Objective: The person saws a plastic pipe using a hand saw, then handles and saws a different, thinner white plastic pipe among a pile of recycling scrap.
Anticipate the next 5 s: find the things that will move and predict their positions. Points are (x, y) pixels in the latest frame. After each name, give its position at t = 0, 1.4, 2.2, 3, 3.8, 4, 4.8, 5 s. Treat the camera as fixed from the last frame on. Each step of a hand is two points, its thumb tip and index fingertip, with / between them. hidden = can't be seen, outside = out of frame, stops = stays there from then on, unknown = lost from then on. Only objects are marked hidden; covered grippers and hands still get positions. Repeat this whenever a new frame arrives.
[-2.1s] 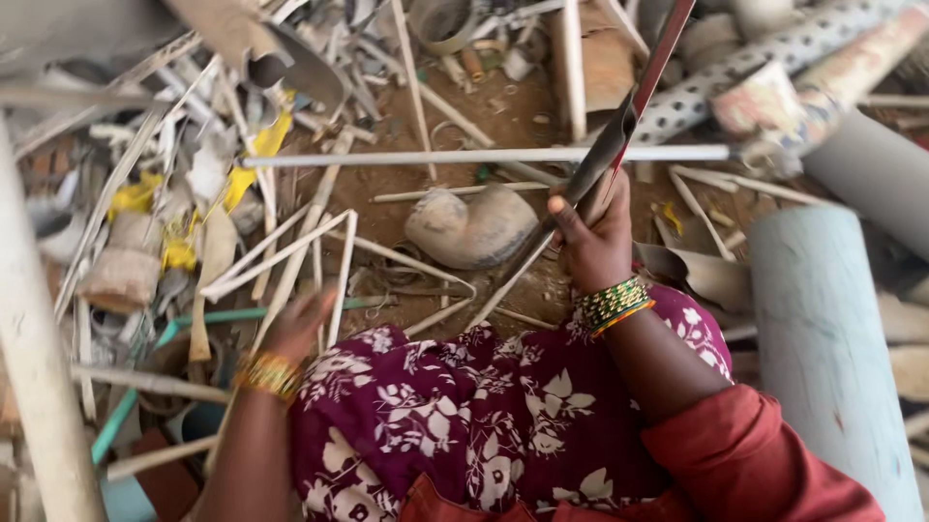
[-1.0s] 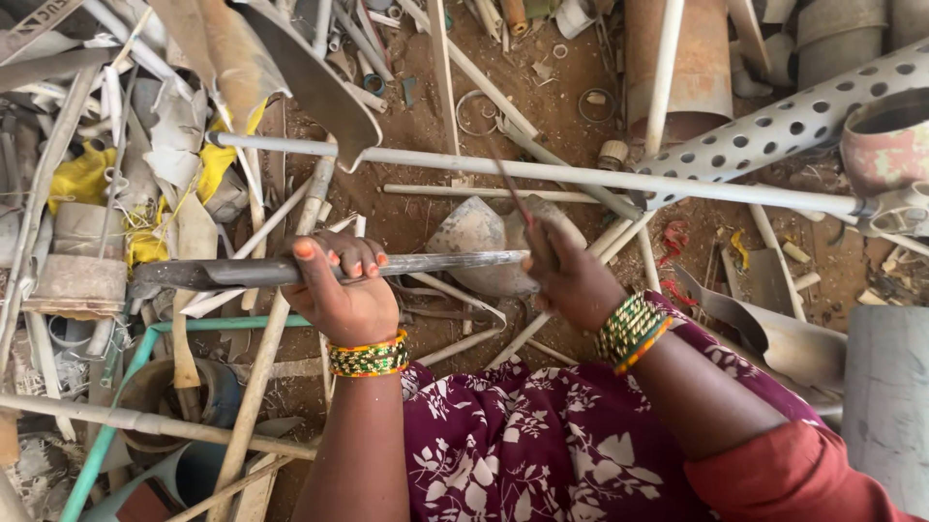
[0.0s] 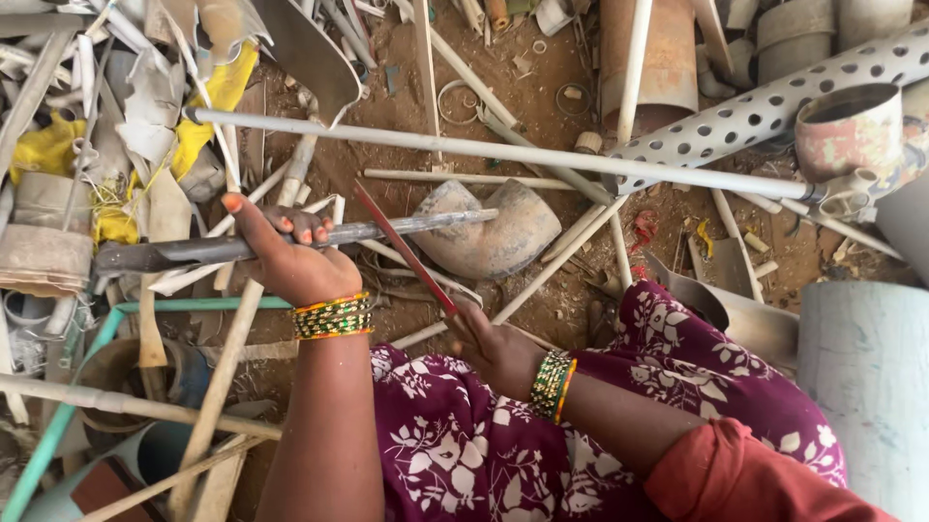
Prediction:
dark gray pipe piece with tapered end: (298, 242) (315, 229) (303, 236) (299, 232) (296, 220) (296, 225) (308, 243) (313, 243)
red-bladed hand saw: (421, 271) (420, 277) (444, 290) (447, 282) (425, 273) (429, 277) (446, 265) (499, 247)
left hand: (227, 212)/(272, 237) (268, 202)/(283, 205) (249, 199)/(273, 210) (251, 196)/(271, 207) (302, 209)/(256, 193) (301, 215)/(253, 195) (239, 206)/(265, 218) (248, 203)/(281, 230)
right hand: (471, 343)/(463, 301) (433, 364)/(447, 320) (431, 364)/(447, 335) (432, 358)/(449, 328) (430, 354)/(443, 338) (436, 346)/(445, 319) (452, 320)/(471, 275) (477, 292)/(498, 254)

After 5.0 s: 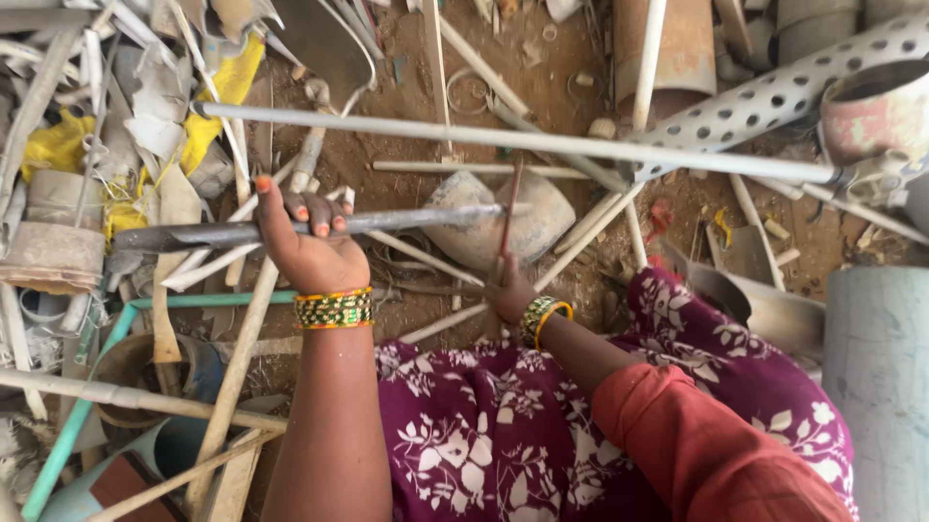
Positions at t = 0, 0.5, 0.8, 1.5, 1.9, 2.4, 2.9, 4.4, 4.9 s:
dark gray pipe piece with tapered end: (319, 226) (295, 215) (312, 209) (304, 215) (307, 221) (301, 226) (313, 223) (308, 216) (308, 211)
red-bladed hand saw: (508, 232) (482, 212) (485, 207) (520, 216) (514, 216) (510, 217) (524, 231) (512, 226) (516, 238)
left hand: (252, 184)/(287, 213) (228, 190)/(290, 208) (226, 180)/(284, 204) (191, 196)/(276, 212) (169, 201)/(268, 221) (163, 201)/(248, 219) (170, 199)/(247, 216) (170, 194)/(228, 205) (199, 178)/(243, 199)
right hand: (485, 278)/(507, 239) (485, 272)/(490, 244) (490, 266)/(498, 242) (513, 265)/(518, 240) (507, 269)/(516, 240) (510, 279)/(515, 248) (520, 289)/(523, 268) (509, 277)/(518, 262) (505, 273)/(509, 266)

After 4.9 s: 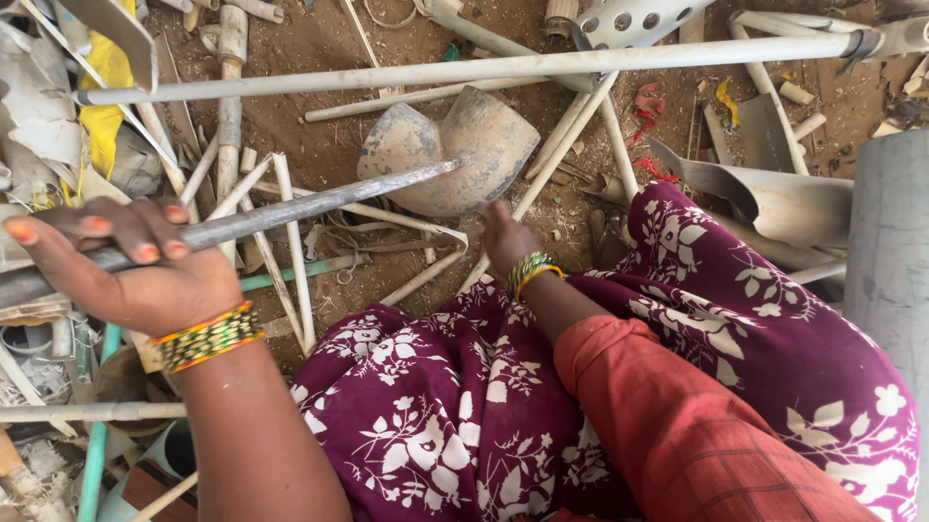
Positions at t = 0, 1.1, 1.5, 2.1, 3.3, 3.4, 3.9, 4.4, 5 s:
red-bladed hand saw: (491, 181) (467, 180) (474, 185) (477, 180) (410, 181) (424, 187) (465, 189) (416, 194) (466, 172)
left hand: (27, 249)/(109, 249) (10, 254)/(79, 249) (13, 257)/(75, 252) (6, 257)/(50, 242) (10, 253)/(75, 246) (11, 250)/(76, 246) (14, 251)/(76, 244) (19, 240)/(70, 234) (21, 253)/(92, 247)
right hand: (484, 224)/(490, 213) (467, 228)/(473, 209) (470, 228)/(474, 209) (473, 232)/(483, 217) (433, 246)/(431, 223) (446, 247)/(448, 232) (469, 228)/(477, 218) (436, 254)/(438, 236) (458, 214)/(451, 210)

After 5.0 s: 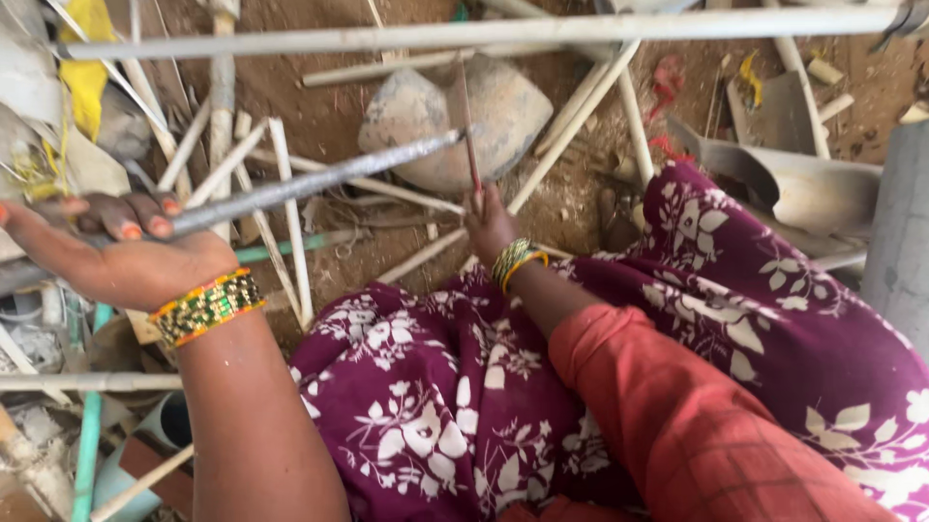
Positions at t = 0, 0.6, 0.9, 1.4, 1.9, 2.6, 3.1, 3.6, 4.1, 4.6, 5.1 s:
red-bladed hand saw: (472, 152) (415, 163) (468, 147) (447, 156) (417, 167) (483, 154) (480, 141) (444, 158) (467, 164) (486, 140) (452, 157)
left hand: (0, 225)/(78, 220) outside/(77, 210) outside/(63, 206) (6, 228)/(79, 218) (25, 210)/(61, 191) (50, 205)/(43, 195) (42, 201)/(65, 192) (58, 207)/(81, 193) (31, 206)/(30, 193) (43, 205)/(26, 198) (50, 210)/(36, 207)
right hand: (462, 196)/(456, 191) (423, 234)/(416, 231) (454, 213)/(454, 213) (439, 221)/(439, 218) (431, 227)/(438, 221) (472, 203)/(478, 217) (475, 204)/(475, 207) (454, 223)/(458, 216) (461, 215)/(471, 205) (477, 205)/(484, 196) (452, 215)/(457, 211)

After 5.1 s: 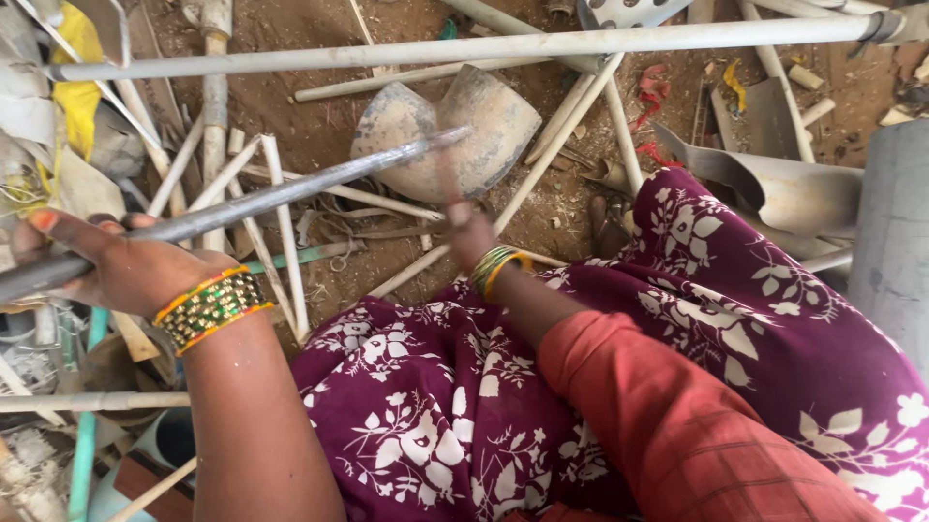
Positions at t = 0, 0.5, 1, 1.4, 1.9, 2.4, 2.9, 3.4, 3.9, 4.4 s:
dark gray pipe piece with tapered end: (196, 223) (196, 216) (199, 211) (182, 209) (268, 295) (284, 259) (283, 258) (283, 264) (278, 265) (271, 262)
red-bladed hand saw: (447, 171) (413, 162) (442, 176) (445, 173) (413, 213) (490, 169) (463, 198) (518, 177) (489, 176) (468, 183)
left hand: (53, 228)/(39, 226) (57, 219)/(38, 221) (61, 221)/(51, 222) (138, 191)/(93, 195) (228, 296)/(231, 285) (251, 265)/(251, 267) (245, 266)/(245, 269) (239, 271)/(246, 273) stops
right hand: (449, 228)/(453, 224) (440, 229)/(440, 222) (443, 225)/(451, 208) (448, 228)/(458, 186) (455, 274)/(441, 226) (504, 221)/(503, 192) (501, 261)/(487, 218) (518, 226)/(526, 191) (500, 220)/(502, 194) (494, 236)/(484, 203)

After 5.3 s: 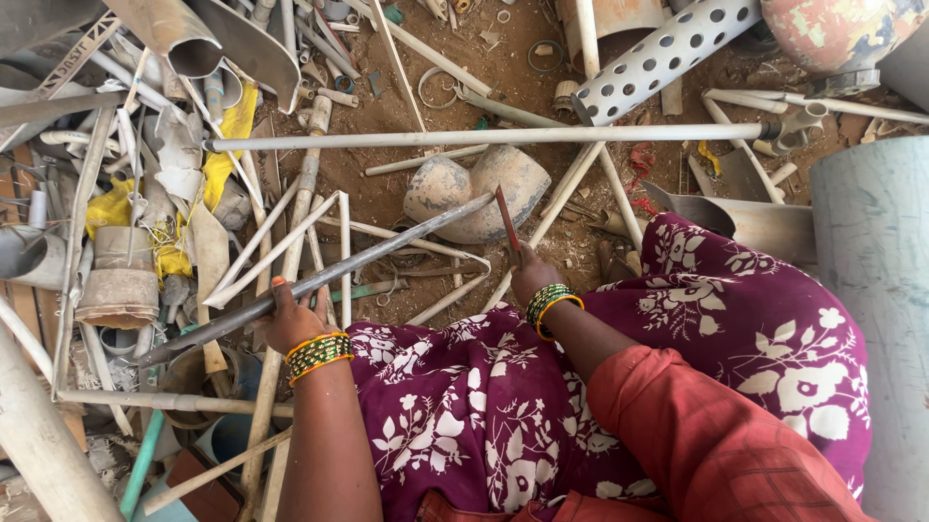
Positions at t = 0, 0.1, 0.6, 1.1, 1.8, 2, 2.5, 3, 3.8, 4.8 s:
dark gray pipe piece with tapered end: (315, 280) (313, 280) (324, 277) (321, 281) (347, 267) (321, 260) (332, 244) (337, 221) (356, 227) (376, 246)
red-bladed hand saw: (509, 229) (508, 230) (514, 233) (512, 232) (495, 267) (490, 278) (596, 174) (566, 159) (526, 163) (543, 160)
left hand: (278, 281)/(271, 292) (277, 282)/(269, 291) (292, 282)/(278, 289) (291, 282)/(276, 290) (332, 253)/(324, 257) (313, 242)/(310, 246) (281, 238)/(274, 246) (289, 206)/(291, 212) (356, 222)/(353, 216) (399, 240)/(395, 231)
right hand: (515, 269)/(519, 245) (514, 270)/(516, 245) (526, 274)/(527, 251) (525, 277)/(527, 251) (508, 328)/(504, 302) (522, 309)/(511, 285) (626, 227)/(608, 192) (585, 203)/(586, 172) (555, 214)/(542, 187) (571, 216)/(565, 172)

